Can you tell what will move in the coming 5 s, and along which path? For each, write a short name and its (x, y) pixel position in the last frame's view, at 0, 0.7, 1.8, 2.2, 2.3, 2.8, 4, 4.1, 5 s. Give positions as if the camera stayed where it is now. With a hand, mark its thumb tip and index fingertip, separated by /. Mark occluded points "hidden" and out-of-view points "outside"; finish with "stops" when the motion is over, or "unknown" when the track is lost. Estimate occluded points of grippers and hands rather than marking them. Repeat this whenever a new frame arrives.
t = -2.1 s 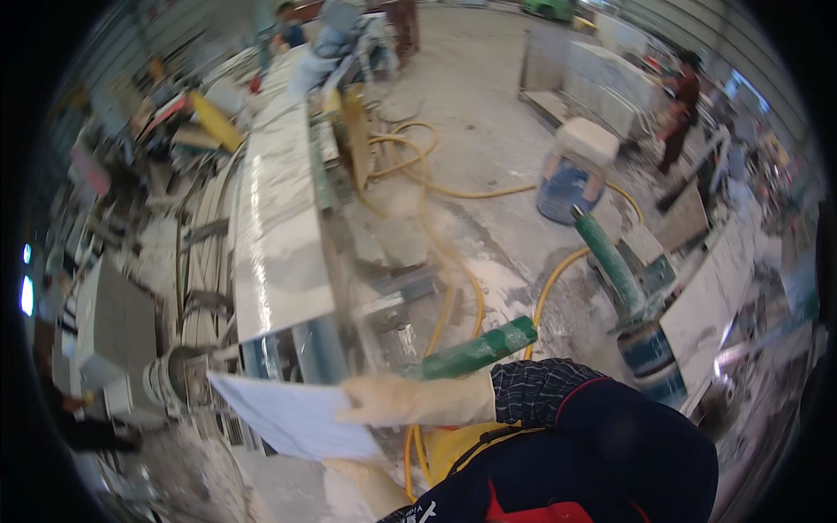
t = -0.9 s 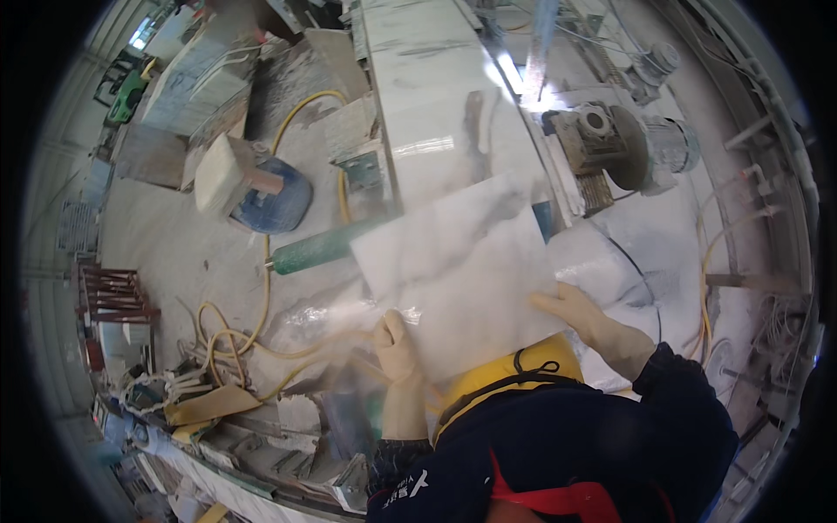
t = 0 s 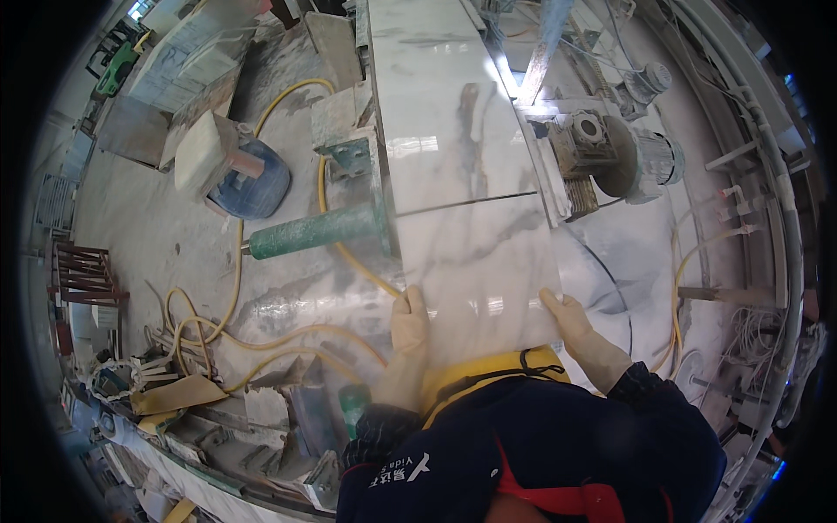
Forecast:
white marble tile with thin grey veins: (476, 277) (480, 270) (476, 257) (476, 251) (477, 249) (468, 240) (460, 220) (459, 219) (453, 210)
left hand: (414, 289)/(417, 292) (416, 277)/(421, 284) (412, 263)/(417, 268) (407, 269)/(409, 268) (405, 279)/(406, 277) (406, 291)/(408, 294) (402, 285)/(408, 291) (402, 286)/(409, 292) (399, 284)/(415, 288)
right hand: (543, 292)/(536, 300) (544, 283)/(536, 290) (540, 269)/(531, 277) (542, 256)/(553, 241) (530, 239)/(542, 206) (460, 195)/(466, 159) (452, 184)/(453, 153) (449, 182)/(450, 152) unknown

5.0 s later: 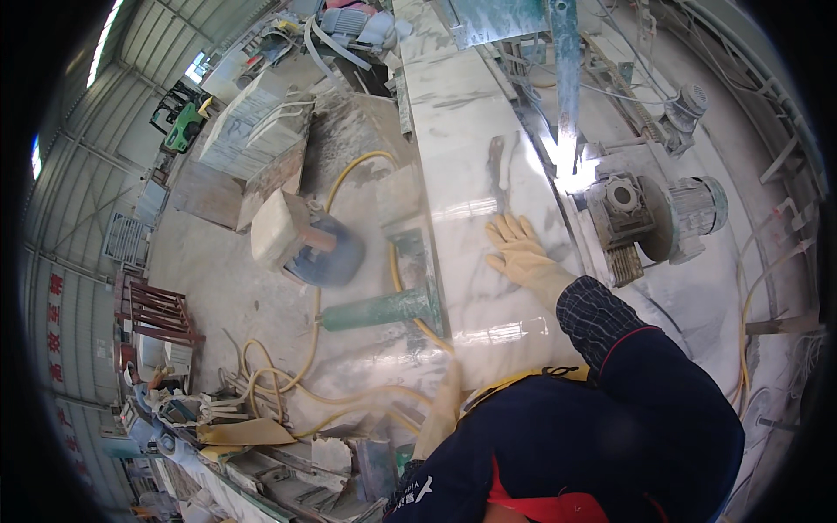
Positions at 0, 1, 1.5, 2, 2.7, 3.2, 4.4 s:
white marble tile with thin grey veins: (504, 289) (501, 273) (475, 273) (441, 310) (451, 309) (440, 309) outside
left hand: (453, 360)/(470, 362) (463, 365)/(456, 356) (438, 395)/(456, 391) (428, 442)/(447, 434) (418, 466)/(434, 457) outside outside

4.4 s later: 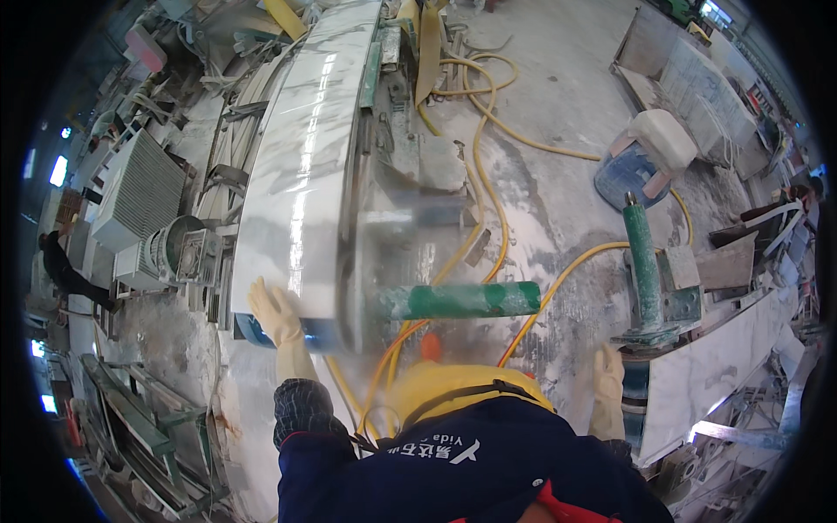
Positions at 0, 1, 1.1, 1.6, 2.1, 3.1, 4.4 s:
white marble tile with broad grey patch: (290, 268) (298, 271) (297, 270) (298, 279) (296, 278) (296, 274) (296, 289)
left hand: (276, 290)/(258, 280) (289, 286)/(272, 275) (290, 287)/(272, 276) (289, 294)/(272, 282) (289, 299)/(273, 287) (291, 309)/(274, 298) (294, 344)/(298, 341)
right hand: (602, 356)/(607, 348) (576, 299)/(580, 300) (575, 303)/(578, 305) (571, 296)/(571, 301) (564, 281)/(563, 281) (556, 271)/(557, 270) (312, 276)/(320, 272)

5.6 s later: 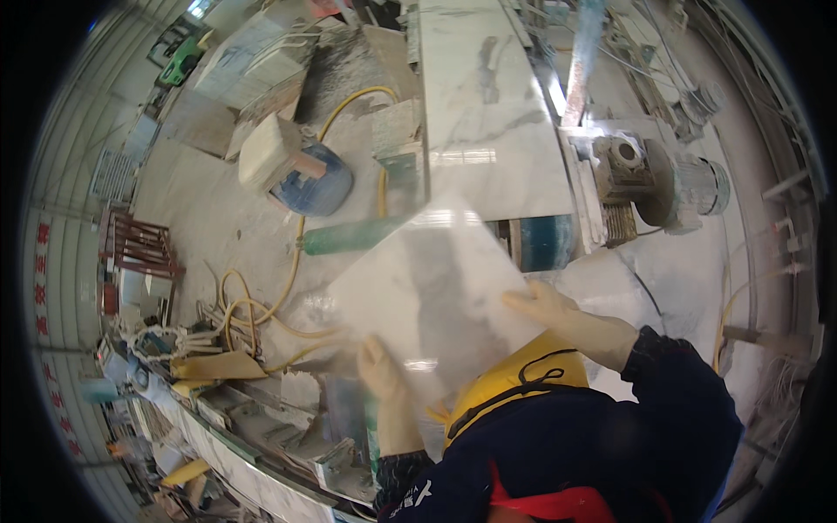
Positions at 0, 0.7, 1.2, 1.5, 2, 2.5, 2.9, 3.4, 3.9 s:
white marble tile with broad grey patch: (426, 301) (511, 294) (512, 284) (511, 280) (509, 271) (501, 254) (499, 249) (498, 245) (498, 243)
left hand: (370, 339)/(376, 337) (445, 284)/(453, 283) (445, 273)/(452, 274) (444, 268)/(450, 268) (442, 279)/(444, 276) (442, 306)/(441, 307) (440, 303)/(439, 308) (438, 298)/(437, 304) (439, 295)/(436, 302)
right hand: (501, 308)/(504, 297) (576, 313)/(573, 315) (573, 303)/(572, 307) (570, 298)/(569, 304) (571, 269)/(587, 244) (497, 218)/(501, 183) (494, 215)/(499, 182) unknown

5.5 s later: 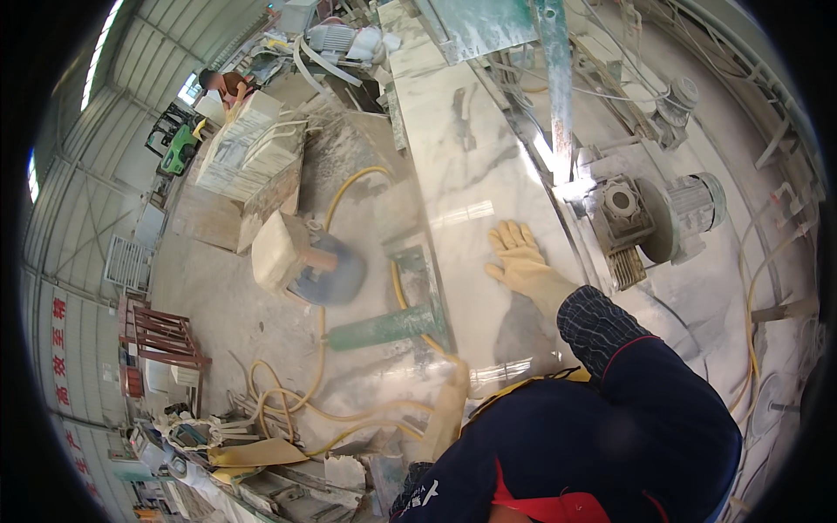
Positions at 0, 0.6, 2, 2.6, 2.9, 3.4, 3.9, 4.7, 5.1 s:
white marble tile with broad grey patch: (510, 298) (490, 268) (463, 327) (463, 324) (465, 311) (458, 294) (497, 305) outside outside
left hand: (461, 364)/(466, 371) (464, 370)/(471, 376) (473, 488)/(475, 482) (467, 488)/(473, 481) (479, 483)/(477, 478) (471, 464)/(478, 460) (520, 509)/(526, 506) outside outside
right hand: (489, 267)/(495, 233) (489, 263)/(496, 227) (488, 242)/(491, 207) (485, 237)/(489, 202) (485, 235)/(489, 201) (484, 233)/(488, 199) (491, 205)/(489, 176) (470, 402)/(460, 385) (525, 380)/(520, 363)

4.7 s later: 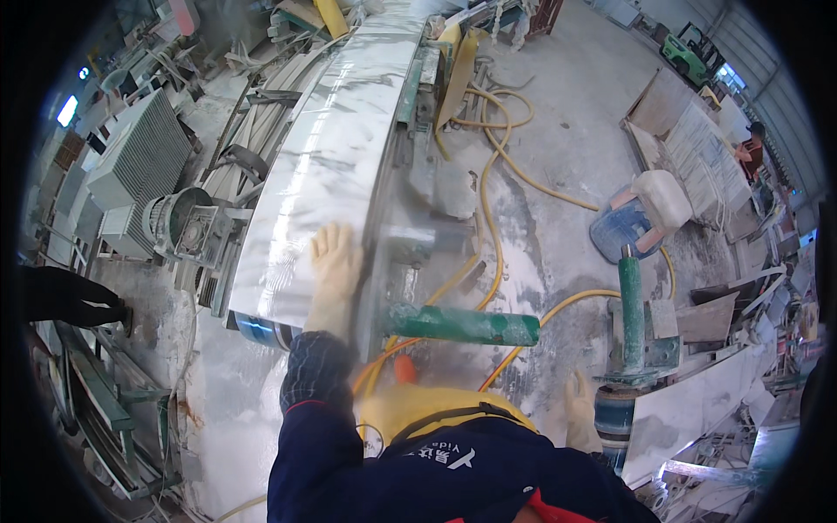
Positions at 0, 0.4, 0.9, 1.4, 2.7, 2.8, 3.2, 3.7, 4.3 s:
white marble tile with grey streaks: (301, 268) (301, 268) (292, 282) (306, 281) (299, 287) (300, 284) (305, 280) (298, 280) (286, 345)
left hand: (357, 250)/(345, 226) (368, 219)/(353, 197) (345, 322)/(340, 297) (260, 272)/(245, 256) (266, 325)/(248, 339) (270, 327)/(257, 340) (274, 329)/(263, 342) (283, 336)/(285, 338) (304, 327)/(314, 322)
right hand: (569, 383)/(578, 372) (553, 422)/(559, 416) (546, 367)/(547, 364) (550, 380)/(552, 376) (496, 268)/(498, 256) (504, 272)/(507, 261) (430, 258)/(430, 238) (353, 244)/(349, 229) (367, 359)/(350, 341)

